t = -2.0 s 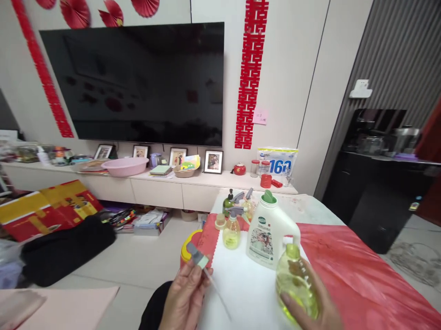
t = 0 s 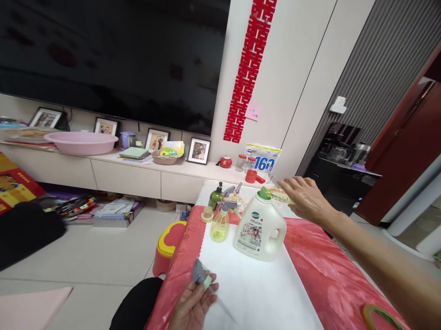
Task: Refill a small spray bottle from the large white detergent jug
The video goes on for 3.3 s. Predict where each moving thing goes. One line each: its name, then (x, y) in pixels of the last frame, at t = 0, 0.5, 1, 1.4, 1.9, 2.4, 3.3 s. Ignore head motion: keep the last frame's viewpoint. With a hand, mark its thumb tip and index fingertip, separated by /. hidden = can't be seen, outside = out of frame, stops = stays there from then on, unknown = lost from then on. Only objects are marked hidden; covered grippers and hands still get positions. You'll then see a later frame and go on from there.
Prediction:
ribbed clear yellow spray bottle: (281, 195) (280, 190) (279, 188) (284, 192) (274, 283) (253, 300) (239, 319)
grey trigger spray head with tube: (202, 275) (202, 274) (202, 274) (201, 274) (181, 263) (195, 269) (209, 277)
left hand: (206, 286)/(206, 274) (205, 284)/(206, 273) (205, 284)/(205, 274) (206, 282)/(204, 272) (186, 266)/(185, 263) (203, 276)/(201, 267) (218, 293)/(219, 279)
right hand: (293, 199)/(279, 185) (295, 190)/(274, 182) (292, 184)/(273, 181) (301, 190)/(282, 181) (282, 293)/(271, 264) (260, 312)/(252, 275) outside/(240, 287)

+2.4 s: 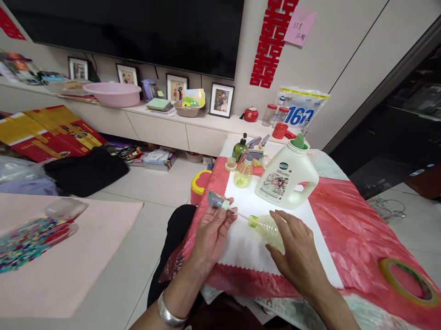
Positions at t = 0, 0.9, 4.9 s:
ribbed clear yellow spray bottle: (270, 232) (255, 240) (254, 254)
grey trigger spray head with tube: (218, 202) (231, 209) (250, 212)
left hand: (226, 207)/(224, 201) (239, 221)/(241, 212) (260, 238)/(250, 226)
right hand: (274, 240)/(271, 215) (253, 253)/(259, 221) (258, 276)/(260, 232)

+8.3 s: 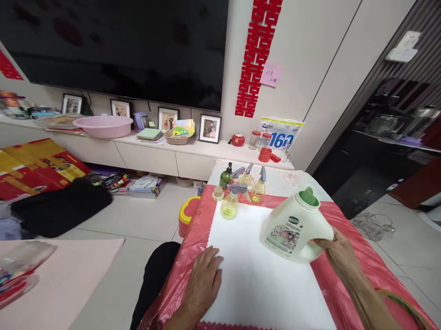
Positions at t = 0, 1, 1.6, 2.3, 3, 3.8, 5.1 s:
left hand: (214, 268)/(222, 261) (215, 269)/(221, 260) (215, 269)/(222, 261) (216, 269)/(223, 260) (214, 270)/(222, 261) (229, 261)/(231, 260) (218, 270)/(218, 314)
right hand: (315, 238)/(314, 225) (262, 303)/(256, 289) (244, 312)/(237, 299) (237, 308)/(232, 305) (235, 303)/(233, 308) (247, 282)/(239, 275) outside/(237, 315)

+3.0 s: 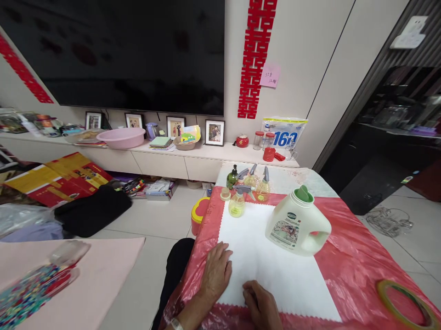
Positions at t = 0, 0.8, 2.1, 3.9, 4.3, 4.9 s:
smooth clear yellow spray bottle: (237, 205) (237, 205) (237, 205) (239, 207) (243, 225) (244, 249)
grey trigger spray head with tube: (243, 190) (243, 190) (243, 190) (243, 190) (251, 213) (247, 233)
left hand: (225, 261)/(232, 254) (236, 251)/(238, 251) (227, 257)/(228, 291) (244, 201)/(238, 192) (248, 220)/(247, 218) (250, 245)/(243, 239)
right hand: (244, 288)/(243, 293) (252, 268)/(246, 263) (252, 304)/(245, 294) unknown

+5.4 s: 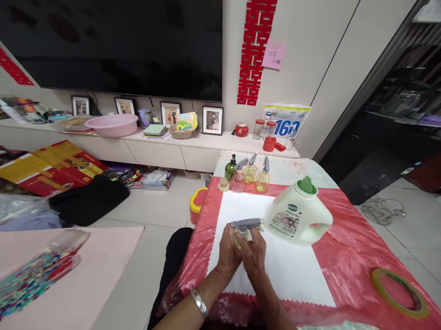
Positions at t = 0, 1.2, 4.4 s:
grey trigger spray head with tube: (245, 225) (241, 226) (230, 204)
left hand: (243, 233)/(241, 226) (250, 239)/(244, 228) (246, 242)/(239, 227)
right hand: (240, 231)/(240, 230) (240, 233)/(244, 218) unknown

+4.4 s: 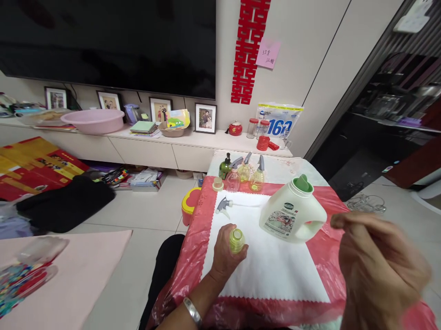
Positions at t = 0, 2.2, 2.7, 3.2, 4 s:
large white detergent jug: (291, 213) hidden hidden (306, 252) (307, 252)

